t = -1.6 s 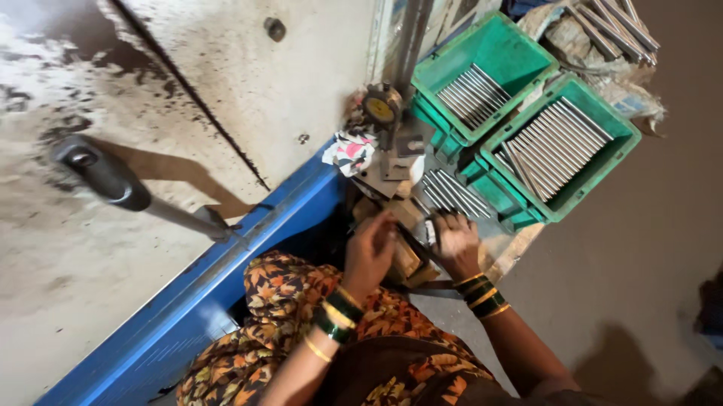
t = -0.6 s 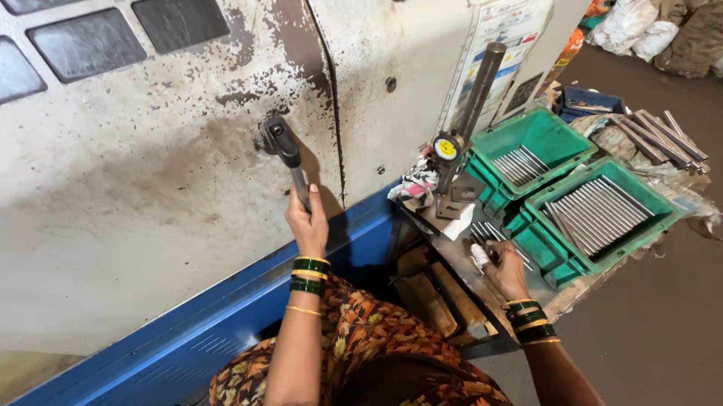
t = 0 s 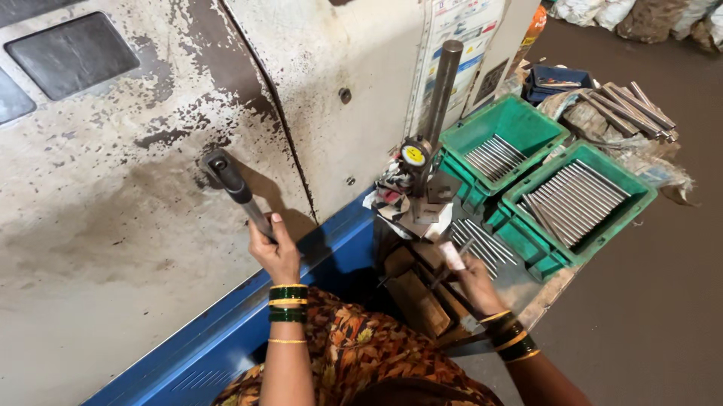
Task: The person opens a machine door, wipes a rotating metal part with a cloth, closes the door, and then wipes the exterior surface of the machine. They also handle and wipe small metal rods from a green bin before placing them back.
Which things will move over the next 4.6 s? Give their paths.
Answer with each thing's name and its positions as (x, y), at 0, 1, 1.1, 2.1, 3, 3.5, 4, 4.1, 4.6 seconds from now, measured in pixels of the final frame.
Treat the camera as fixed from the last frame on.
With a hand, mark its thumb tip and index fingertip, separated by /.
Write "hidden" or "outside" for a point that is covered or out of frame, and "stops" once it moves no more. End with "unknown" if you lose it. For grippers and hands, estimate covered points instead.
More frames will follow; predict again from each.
white sliding machine door with windows and handle: (119, 186) (19, 222) (21, 227) (2, 229) (13, 207) (34, 213) (32, 218) (30, 218) (25, 217)
steel rod: (456, 257) outside outside (181, 10) (159, 16) (116, 20) (127, 37) (131, 45) (134, 53)
left hand: (274, 214)/(274, 217) (273, 222)/(272, 229) (273, 222)/(269, 232) (273, 223)/(270, 234) (273, 224)/(268, 226) (283, 222)/(279, 223) stops
right hand: (451, 266)/(446, 266) outside/(147, 12) outside/(151, 10) (136, 11)/outside (117, 17)/(126, 26) (91, 26)/(107, 41) (126, 40)/(118, 50) (132, 44)/(117, 49) (133, 47)/(126, 56)

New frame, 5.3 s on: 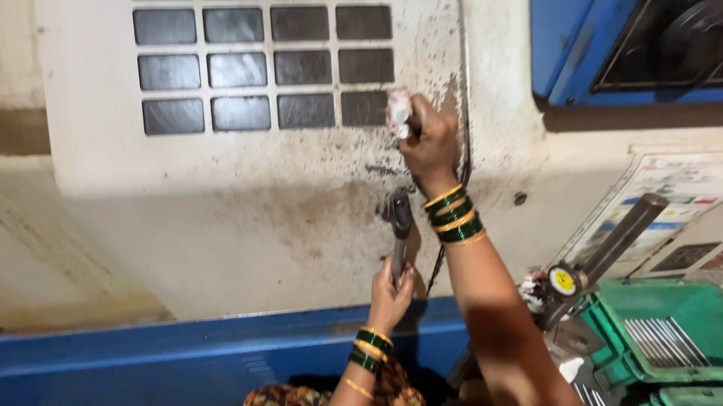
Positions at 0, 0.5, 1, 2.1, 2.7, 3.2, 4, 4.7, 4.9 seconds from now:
white sliding machine door with windows and handle: (262, 169) (250, 163) (246, 155) (244, 160) (243, 161) (250, 163) stops
right hand: (408, 118)/(411, 117) (400, 111)/(410, 115) (413, 108)/(416, 110) (414, 123)/(412, 113) (400, 113)/(396, 114) (419, 116)/(413, 114) (411, 112)/(410, 108) (399, 112)/(399, 116) (399, 113)/(399, 115)

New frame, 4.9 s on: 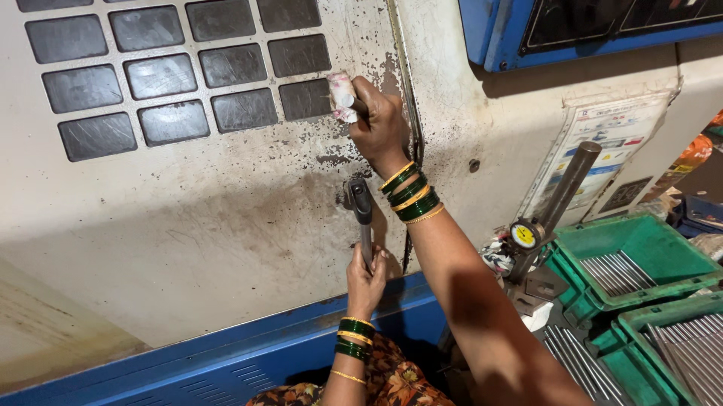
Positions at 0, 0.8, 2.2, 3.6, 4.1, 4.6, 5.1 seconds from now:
white sliding machine door with windows and handle: (211, 175) (201, 192) (88, 197) (91, 207) (95, 206) stops
steel rod: (352, 106) (432, 171) (372, 244) (357, 173) (350, 145) (335, 145) (335, 141)
machined steel rod: hidden hidden (318, 137) (363, 176) (363, 165) (350, 173) (352, 160)
left hand: (382, 253)/(379, 250) (365, 251)/(360, 255) (225, 270)/(227, 276) (245, 281)/(242, 283) stops
right hand: (345, 97)/(346, 99) (413, 166)/(398, 173) (366, 233)/(360, 233) (354, 160)/(347, 166) (362, 147)/(352, 147) (341, 147)/(336, 151) (334, 161)/(353, 137)

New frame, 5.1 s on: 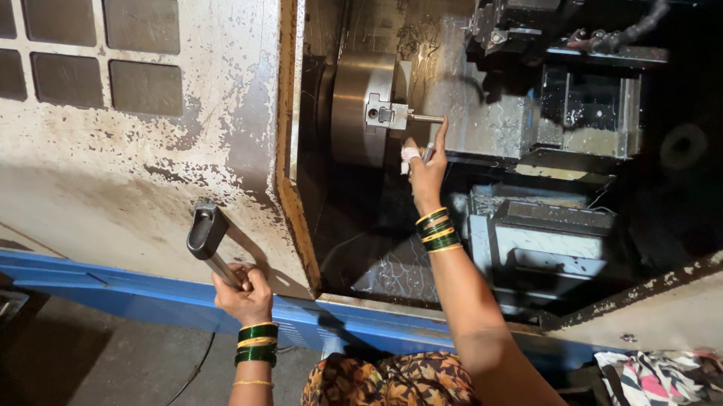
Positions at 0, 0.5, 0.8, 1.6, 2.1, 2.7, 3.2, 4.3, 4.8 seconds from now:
white sliding machine door with windows and handle: (107, 152) (100, 156) (102, 160) (84, 156) (75, 143) (175, 159) (239, 159) (237, 156) (242, 159)
steel rod: (420, 117) (422, 117) (422, 117) (409, 115) (352, 123) hidden hidden hidden hidden
machined steel rod: (428, 155) (425, 154) (422, 154) (415, 155) (446, 169) (610, 178) hidden hidden outside
left hand: (247, 267)/(241, 268) (245, 272)/(236, 273) (244, 274)/(235, 275) (238, 267)/(230, 271) (218, 248)/(213, 247) (315, 278)/(314, 280) (395, 310)/(394, 307) (397, 314)/(390, 308) (402, 307)/(393, 298)
right hand: (407, 145)/(448, 118) (406, 147)/(450, 116) (404, 145)/(448, 116) (408, 166)/(436, 120) (427, 160)/(428, 122) outside unknown

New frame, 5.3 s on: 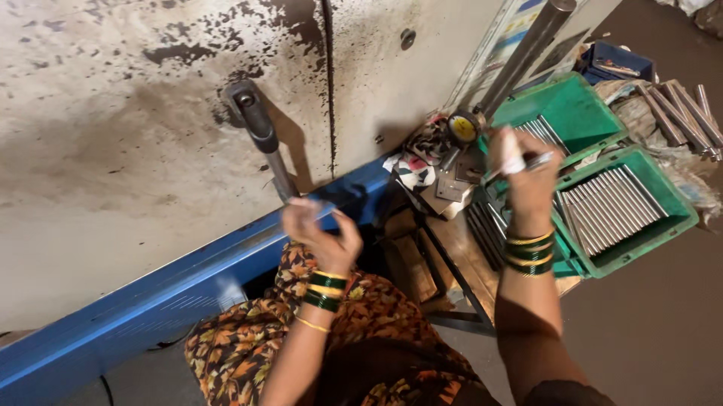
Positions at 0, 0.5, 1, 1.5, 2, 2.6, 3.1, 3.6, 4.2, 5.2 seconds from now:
machined steel rod: (531, 164) (493, 206) (467, 196) (462, 183) (461, 183) (449, 183) (453, 185) (452, 179) stops
left hand: (333, 212)/(309, 200) (434, 197)/(430, 177) (420, 174)/(422, 158) (416, 209)/(423, 184) (427, 210)/(425, 197) (438, 206)/(434, 190) (434, 205)/(432, 198) (435, 202)/(432, 194) (435, 198)/(432, 192) (433, 196)/(430, 191)
right hand: (500, 135)/(491, 138) (472, 191)/(468, 205) (444, 186)/(438, 186) (440, 173)/(433, 173) (442, 169)/(429, 174) (426, 181)/(430, 176) (434, 186)/(444, 186) (432, 179)/(446, 183) (434, 178)/(445, 175) (436, 175)/(446, 174)

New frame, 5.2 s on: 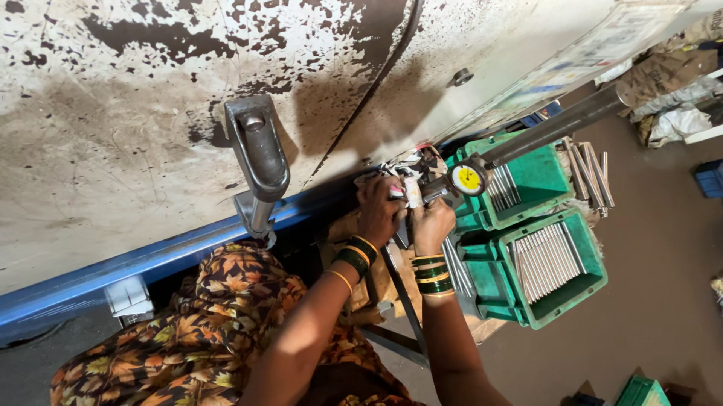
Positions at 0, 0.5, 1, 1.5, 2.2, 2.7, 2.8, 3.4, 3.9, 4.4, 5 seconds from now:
machined steel rod: (425, 196) (426, 194) (426, 196) (468, 224) (457, 235) hidden hidden hidden hidden hidden hidden
short metal gauge pin: hidden hidden hidden hidden (423, 232) (387, 240) (365, 249) (328, 262) (325, 259) stops
left hand: (404, 215)/(402, 209) (403, 215)/(403, 208) (404, 214)/(404, 208) (410, 232)/(413, 214) (416, 236)/(418, 229) (371, 235)/(382, 233) (362, 237)/(370, 241) (327, 229)/(341, 245) (323, 223)/(335, 242) (326, 222)/(337, 241) (324, 224)/(341, 237)
right hand: (412, 194)/(422, 195) (414, 194)/(423, 200) (413, 195)/(423, 199) (459, 212)/(451, 224) (459, 251)/(458, 238) (419, 236)/(420, 228) (397, 238)/(400, 227) (357, 246)/(364, 221) (359, 246)/(368, 220) (362, 247)/(365, 216) (349, 237)/(377, 194)

